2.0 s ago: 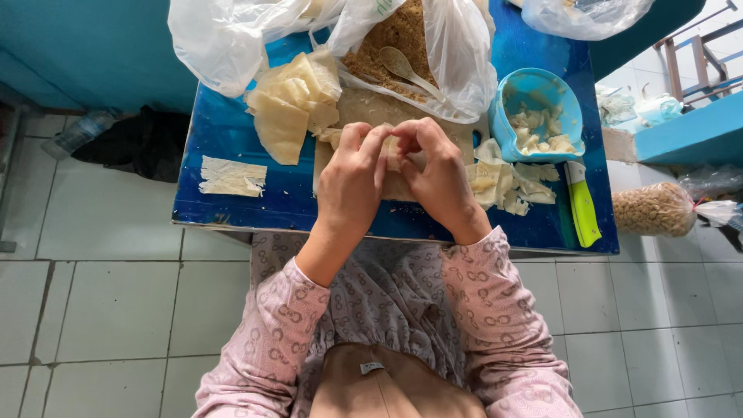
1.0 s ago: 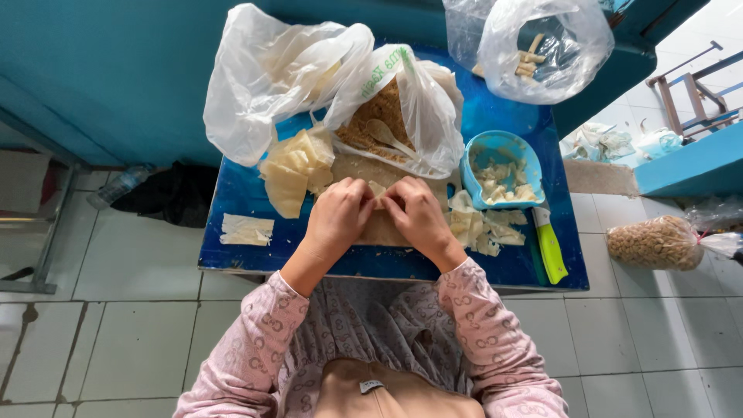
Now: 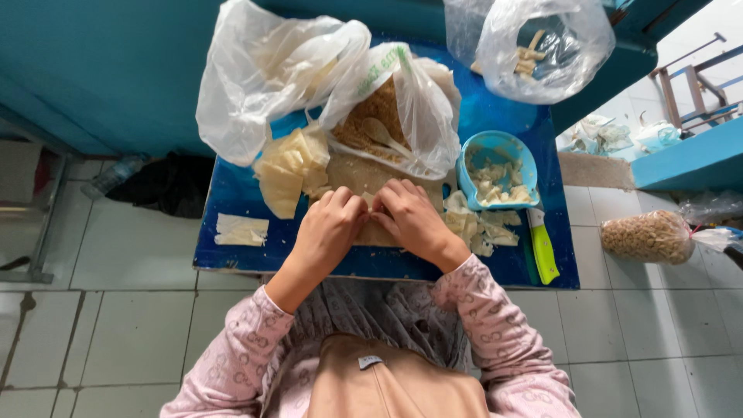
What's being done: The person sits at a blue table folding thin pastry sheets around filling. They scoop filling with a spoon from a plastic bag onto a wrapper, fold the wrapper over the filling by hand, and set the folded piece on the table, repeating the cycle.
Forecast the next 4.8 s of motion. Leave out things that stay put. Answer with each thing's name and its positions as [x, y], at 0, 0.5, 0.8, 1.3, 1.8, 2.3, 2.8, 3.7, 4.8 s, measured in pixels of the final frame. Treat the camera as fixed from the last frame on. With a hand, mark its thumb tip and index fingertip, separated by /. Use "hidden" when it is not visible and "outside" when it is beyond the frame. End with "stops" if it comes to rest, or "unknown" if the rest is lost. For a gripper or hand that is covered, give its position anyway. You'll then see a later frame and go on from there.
filled pastry wrapper roll: [369, 203] hidden hidden hidden [485, 125] hidden hidden hidden hidden
thin pastry wrapper: hidden hidden hidden hidden hidden hidden [273, 175] [332, 191] [353, 199]
left hand: [365, 216]/[359, 211] [353, 234]/[355, 203] [360, 227]/[365, 198] [361, 225]/[356, 195] [329, 203]/[304, 167] [269, 198]/[259, 178] [262, 185]/[240, 156] [311, 177]/[316, 167] [356, 192]/[352, 186]
right hand: [375, 217]/[379, 211] [378, 230]/[370, 206] [378, 227]/[371, 205] [378, 220]/[370, 196] [499, 139]/[502, 132] [354, 155]/[353, 152] [284, 169]/[281, 162] [355, 178]/[350, 175] [375, 191]/[368, 185]

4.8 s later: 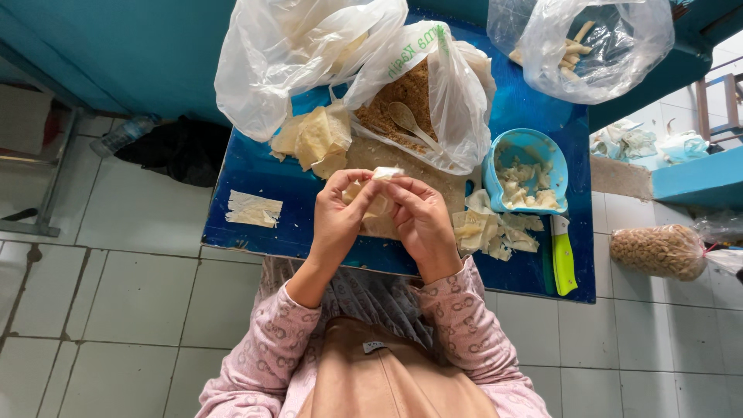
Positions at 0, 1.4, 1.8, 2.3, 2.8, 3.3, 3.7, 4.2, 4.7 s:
thin pastry wrapper: [374, 192] hidden hidden [362, 188] [373, 199] [357, 193] [363, 209] [355, 253] [352, 258]
thin pastry wrapper: hidden [385, 190] [377, 177] [375, 171] stops
thin pastry wrapper: hidden hidden hidden hidden hidden hidden hidden [406, 210] [385, 223]
left hand: [377, 185]/[374, 178] [374, 183]/[367, 182] [371, 177]/[359, 163] [336, 171]/[343, 145] [362, 190]/[372, 183] [343, 184]/[357, 181] [362, 195]/[359, 197] [361, 205]/[372, 209] [369, 216]/[372, 216]
right hand: [397, 186]/[390, 178] [402, 188]/[401, 184] [395, 181]/[399, 177] [380, 190]/[378, 184] [390, 184]/[389, 176] [388, 187]/[384, 188] [375, 199]/[374, 197] [412, 206]/[417, 201] [401, 212]/[400, 207]

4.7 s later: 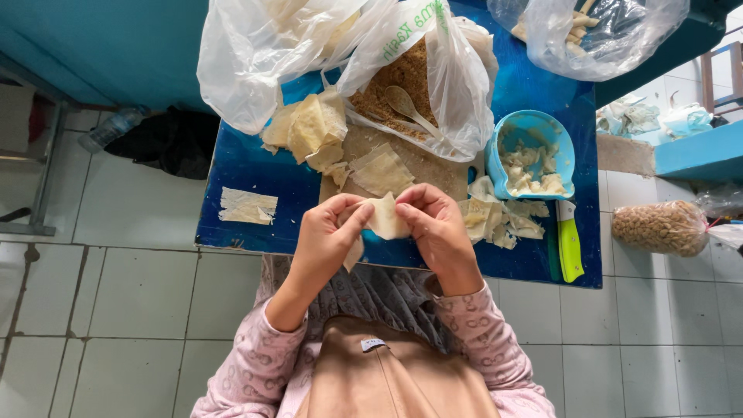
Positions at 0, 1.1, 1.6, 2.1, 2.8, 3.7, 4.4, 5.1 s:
thin pastry wrapper: [353, 252] [375, 198] [313, 171] [304, 187] [302, 176] [337, 196] [389, 217] [386, 207]
thin pastry wrapper: [385, 217] hidden [382, 182] [382, 182] [382, 182] hidden hidden hidden
thin pastry wrapper: hidden hidden [260, 170] [373, 223] [375, 197] hidden hidden hidden
left hand: [369, 208]/[372, 208] [366, 198]/[361, 168] [246, 164]/[237, 155] [363, 224]/[356, 190] [318, 193]/[315, 183] [314, 187]/[320, 173] [382, 213]/[379, 193] [363, 196]/[364, 178]
right hand: [402, 203]/[401, 197] [391, 189]/[389, 182] [319, 171]/[312, 147] [387, 213]/[381, 209] [388, 188]/[391, 182] [356, 176]/[348, 177] [405, 217]/[408, 216] [500, 202]/[509, 187]

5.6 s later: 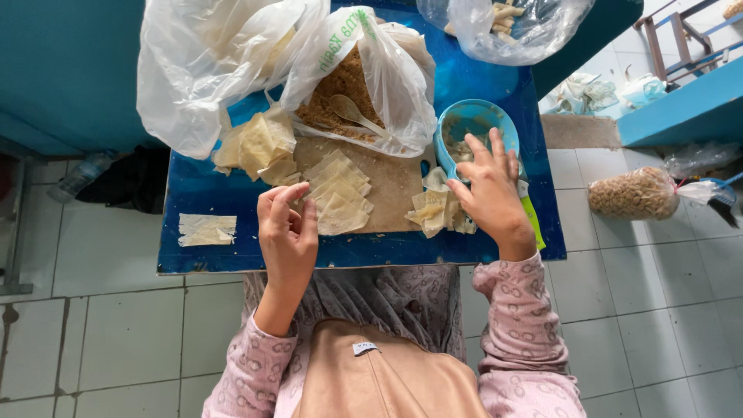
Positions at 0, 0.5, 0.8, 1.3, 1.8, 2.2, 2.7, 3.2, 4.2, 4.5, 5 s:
left hand: [313, 201]/[307, 185] [312, 202]/[307, 186] [313, 202]/[308, 186] [326, 218]/[321, 204] [330, 224]/[327, 210] [331, 227]/[328, 209] [326, 227]/[326, 206] [331, 217]/[324, 219] [332, 198]/[322, 184] [330, 198]/[323, 186] [322, 191]/[319, 185]
right hand: [449, 184]/[455, 173] [448, 185]/[467, 172] [452, 182]/[465, 176] [402, 203]/[389, 191] [388, 210]/[359, 185] [390, 205]/[352, 184] [386, 200]/[335, 173] [404, 192]/[360, 166] [385, 172]/[339, 154] [384, 173]/[336, 150] [397, 178]/[350, 151]

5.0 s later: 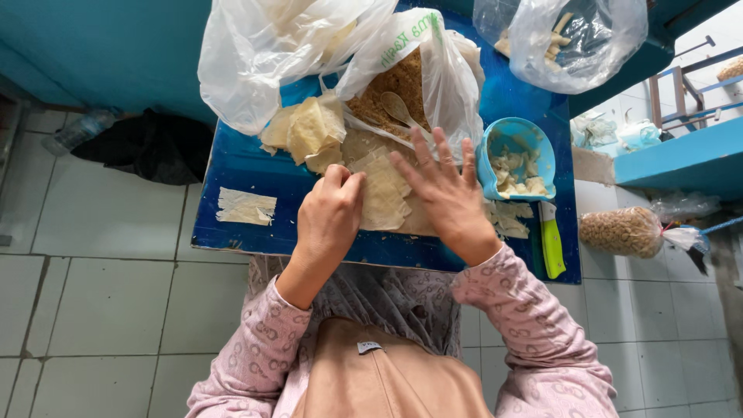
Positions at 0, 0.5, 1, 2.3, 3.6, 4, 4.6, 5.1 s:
small plastic spoon: [401, 111] [401, 111] [401, 111] [401, 111] [398, 97] [400, 95] [441, 205] [441, 213]
left hand: [361, 188]/[359, 182] [360, 187]/[359, 180] [355, 193]/[359, 178] [347, 189]/[349, 181] [409, 205]/[405, 196] [404, 205]/[404, 197] [400, 209]/[400, 195] [408, 210]/[407, 193]
right hand: [431, 185]/[392, 152] [451, 191]/[419, 149] [522, 253]/[511, 211] [449, 189]/[453, 173] [430, 82]/[417, 80] [438, 87]/[426, 82] [488, 208]/[476, 205] [480, 225]/[471, 219]

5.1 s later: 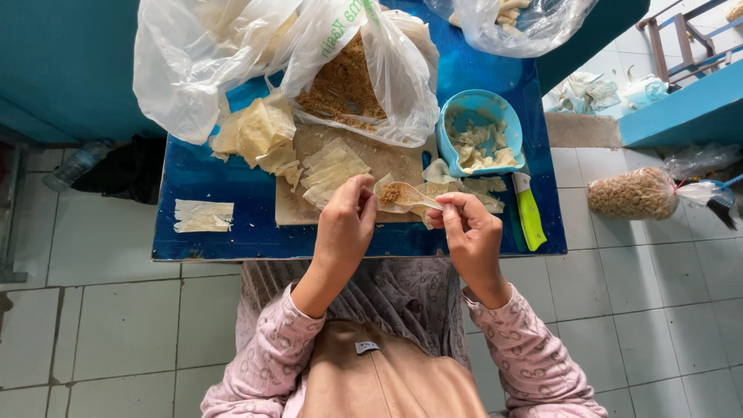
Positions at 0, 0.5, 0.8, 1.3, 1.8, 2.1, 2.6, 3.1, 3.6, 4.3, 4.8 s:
small plastic spoon: [409, 196] [395, 121] [343, 103] stops
left hand: [374, 197]/[369, 180] [382, 198]/[377, 177] [384, 197]/[378, 195] [383, 200]/[378, 194] [381, 202]/[382, 176] [376, 210]/[380, 196] [381, 194]/[375, 189] [382, 196]/[374, 194] [382, 206]/[380, 198] [373, 191]/[370, 182] [384, 196]/[390, 174]
right hand: [449, 203]/[440, 198] [441, 128]/[433, 120] [384, 107]/[385, 85] [407, 196]/[409, 191] [392, 197]/[396, 188] [397, 219]/[393, 203] [395, 199]/[398, 195] [394, 195]/[399, 193] [393, 206]/[396, 198] [388, 203]/[391, 197] [394, 202]/[395, 188]

